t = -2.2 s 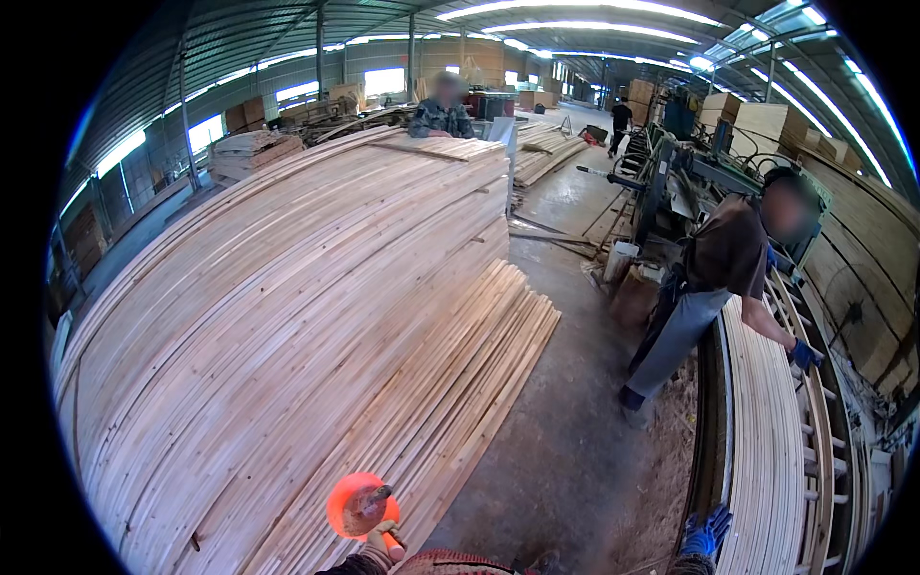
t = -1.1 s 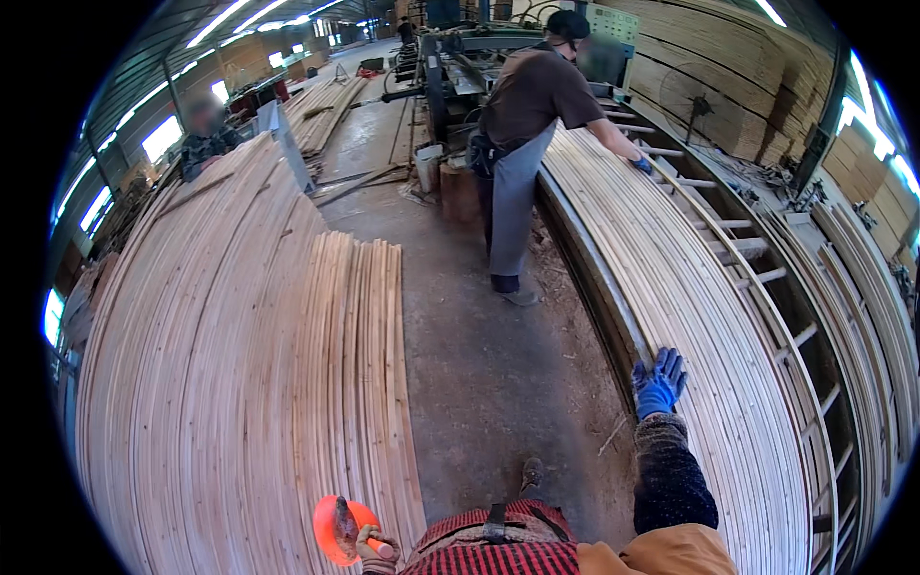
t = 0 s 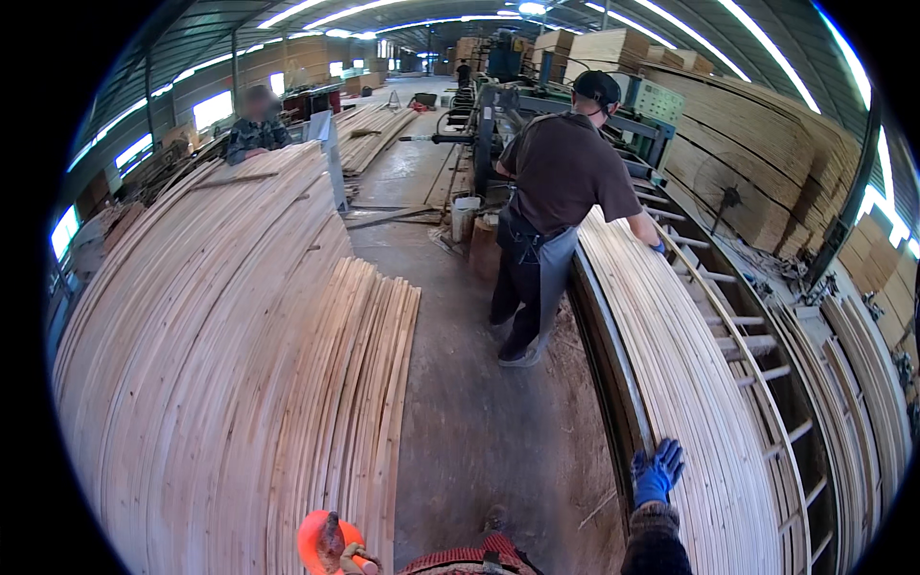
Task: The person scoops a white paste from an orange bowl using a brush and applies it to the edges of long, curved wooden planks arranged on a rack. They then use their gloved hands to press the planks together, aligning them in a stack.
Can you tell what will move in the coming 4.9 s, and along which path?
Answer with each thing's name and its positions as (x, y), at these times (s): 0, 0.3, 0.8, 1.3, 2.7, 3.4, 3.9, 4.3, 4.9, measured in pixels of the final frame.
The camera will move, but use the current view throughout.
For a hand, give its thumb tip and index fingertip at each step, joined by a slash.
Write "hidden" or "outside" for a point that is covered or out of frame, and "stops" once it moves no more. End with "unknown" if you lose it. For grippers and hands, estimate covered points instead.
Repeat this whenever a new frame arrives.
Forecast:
orange bowl with handle: (331, 545) (345, 516) (347, 445) (322, 406) (369, 279) (339, 306) (350, 295) (360, 285) (375, 270)
wooden-handled putty knife: (331, 535) (345, 507) (348, 443) (324, 398) (381, 281) (352, 304) (363, 294) (373, 286) (389, 272)
left hand: (315, 516)/(325, 528) (327, 483)/(338, 493) (328, 420)/(339, 426) (341, 404)/(343, 408) (382, 297)/(382, 302) (354, 318)/(354, 322) unknown
right hand: (640, 452)/(668, 440) (631, 427)/(651, 413) (597, 311)/(611, 296) (612, 329)/(630, 322) (505, 325)/(510, 327) (483, 323)/(486, 324) (509, 360)/(511, 365) (510, 354)/(511, 357) (483, 312)/(485, 312)

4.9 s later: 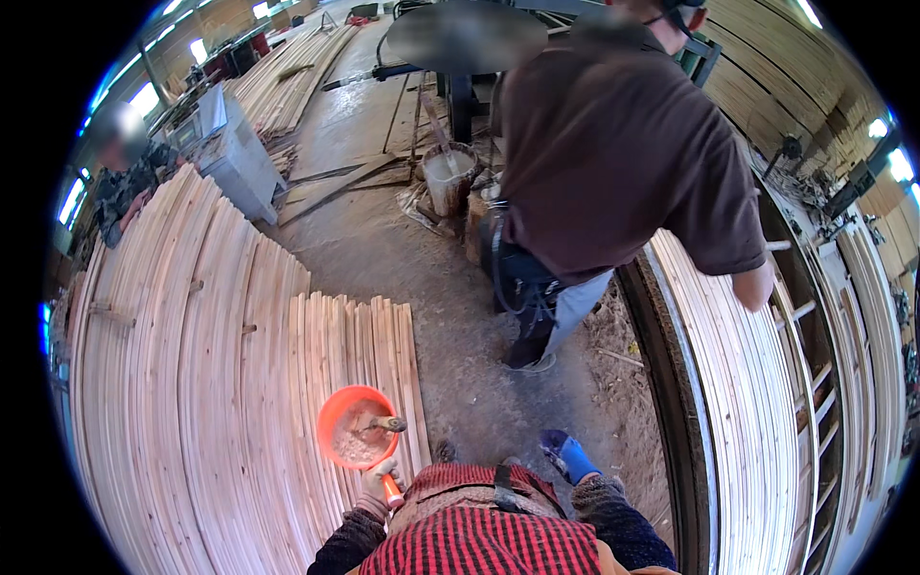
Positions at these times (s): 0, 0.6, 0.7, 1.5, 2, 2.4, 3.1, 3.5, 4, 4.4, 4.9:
orange bowl with handle: (358, 428) (395, 375) (397, 372) (399, 303) (402, 267) (388, 255) (373, 247) (379, 248) (361, 254) (369, 265) (366, 265)
wooden-handled putty knife: (379, 423) (414, 377) (415, 373) (417, 299) (400, 249) (395, 214) (389, 217) (409, 221) (371, 239) (360, 255) (371, 239)
left hand: (390, 459)/(392, 465) (415, 429)/(414, 430) (414, 428)/(415, 427) (410, 352)/(408, 354) (402, 316)/(406, 311) (379, 301)/(384, 297) (369, 289)/(372, 286) (369, 294)/(373, 285) (366, 303)/(371, 302) (375, 309)/(379, 305) (374, 312)/(378, 307)
right hand: (541, 445)/(541, 435) (429, 406)/(430, 373) (429, 400)/(430, 366) (443, 324)/(436, 296) (413, 274)/(408, 249) (417, 223)/(404, 207) (417, 232)/(410, 211) (426, 232)/(423, 217) (395, 257)/(398, 241) (387, 265)/(382, 248) (394, 261)/(395, 243)

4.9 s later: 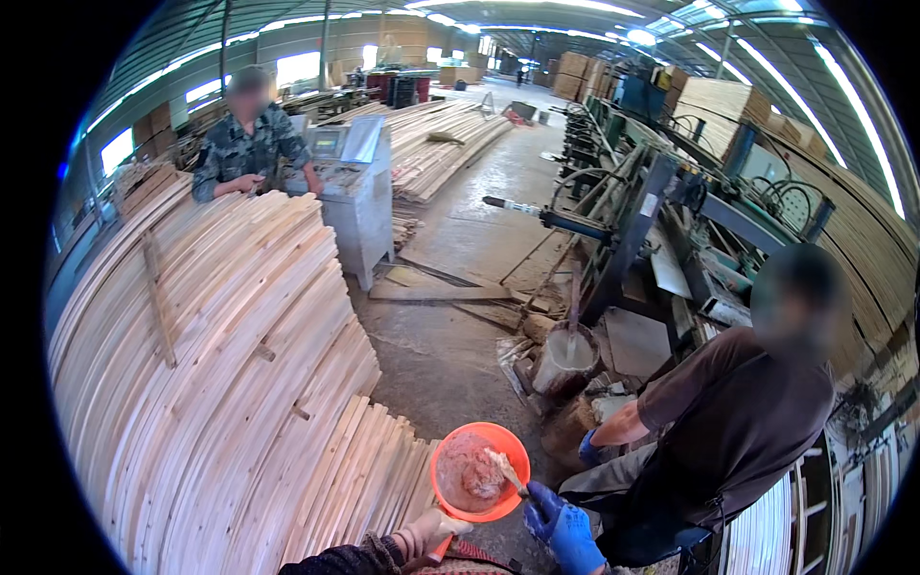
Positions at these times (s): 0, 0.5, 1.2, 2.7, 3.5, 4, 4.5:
orange bowl with handle: (479, 473) (487, 474) (498, 456) (619, 467) (709, 398) (682, 349) (686, 346)
wooden-handled putty knife: (509, 471) (519, 478) (539, 466) (648, 470) (764, 411) (762, 369) (729, 339)
left hand: (471, 528)/(474, 519) (471, 527)/(474, 519) (486, 509)/(484, 499) (608, 517)/(604, 509) (709, 434)/(702, 441) (704, 368)/(705, 372) (707, 368)/(709, 371)
right hand: (526, 511)/(533, 488) (521, 503)/(531, 478) (543, 490)/(542, 484) (655, 494)/(658, 478) (773, 426)/(761, 427) (773, 377)/(764, 381) (741, 351)/(739, 344)

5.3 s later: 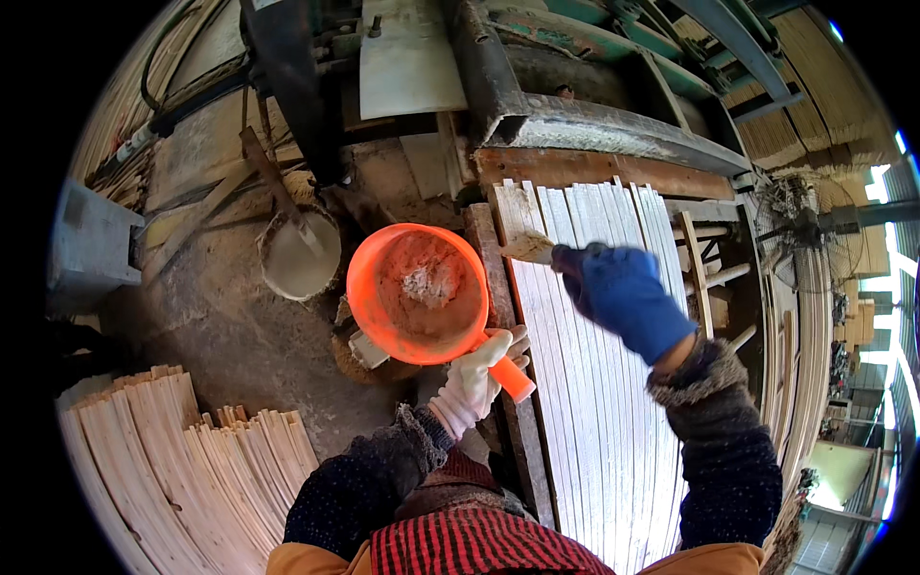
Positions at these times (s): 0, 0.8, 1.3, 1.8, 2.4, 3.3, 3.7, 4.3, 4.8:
orange bowl with handle: (420, 295) (419, 294) (422, 292) (415, 295) (436, 284) (423, 287) (421, 287) (409, 295) (391, 319)
wooden-handled putty knife: (539, 250) (578, 219) (629, 204) (624, 227) (665, 212) (673, 243) (594, 229) (603, 237) (588, 289)
left hand: (504, 336)/(505, 333) (507, 337)/(505, 335) (499, 337)/(501, 336) (487, 340)/(491, 338) (498, 335)/(494, 345) (479, 344)/(478, 341) (488, 338)/(492, 340) (494, 336)/(498, 334) (432, 400)/(430, 396)
right hand: (567, 264)/(562, 252) (602, 256)/(600, 243) (637, 242)/(635, 233) (646, 253)/(640, 242) (673, 240)/(669, 228) (678, 273)/(675, 264) (610, 278)/(609, 251) (630, 269)/(625, 260) (616, 351)/(616, 309)

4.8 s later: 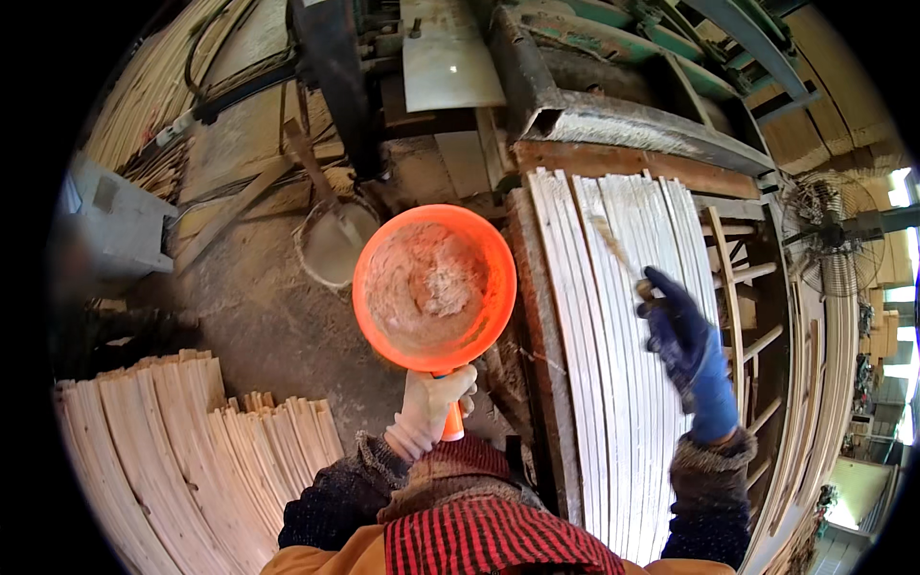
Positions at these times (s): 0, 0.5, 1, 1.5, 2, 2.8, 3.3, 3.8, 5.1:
orange bowl with handle: (434, 290) (453, 422) (458, 570) outside outside outside outside outside outside
wooden-handled putty knife: (621, 257) (516, 437) outside outside outside outside outside outside outside
left hand: (471, 370)/(468, 367) (479, 486)/(473, 477) outside outside outside outside outside outside outside
right hand: (648, 315)/(647, 277) (544, 475)/(541, 442) outside outside outside outside outside outside outside

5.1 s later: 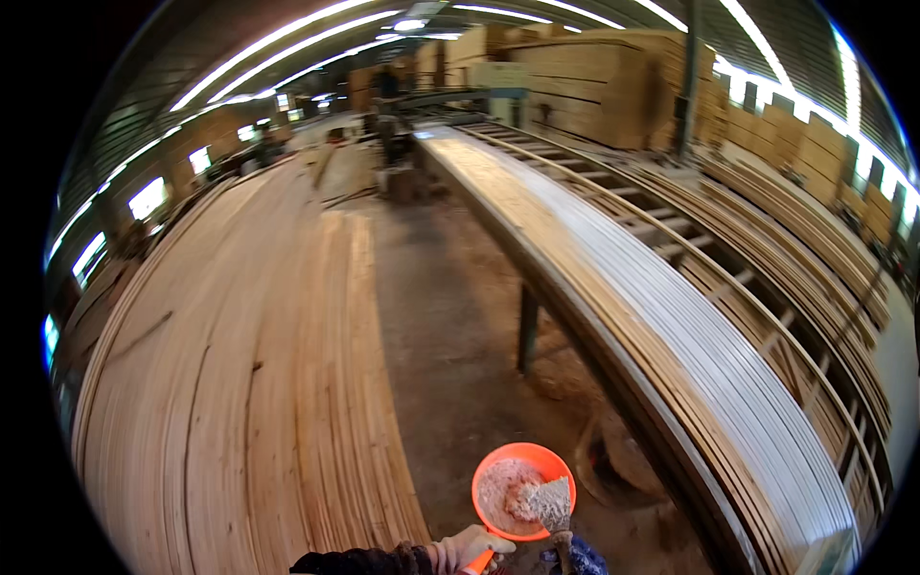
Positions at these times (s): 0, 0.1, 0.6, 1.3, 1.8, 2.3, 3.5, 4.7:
orange bowl with handle: (523, 493) (513, 503) (456, 477) (413, 459) (399, 474) (394, 488) outside outside
wooden-handled putty knife: (555, 515) (538, 515) (462, 494) (419, 469) (403, 481) (385, 497) outside hidden
left hand: (519, 540)/(512, 552) (515, 549)/(511, 560) (463, 553)/(461, 551) (431, 521)/(437, 521) (423, 546)/(428, 531) (411, 541)/(418, 542) outside outside
right hand: (567, 554)/(568, 533) (552, 560)/(551, 536) (485, 534)/(480, 520) (446, 512)/(437, 495) (434, 520)/(427, 509) (420, 533)/(411, 528) outside unknown

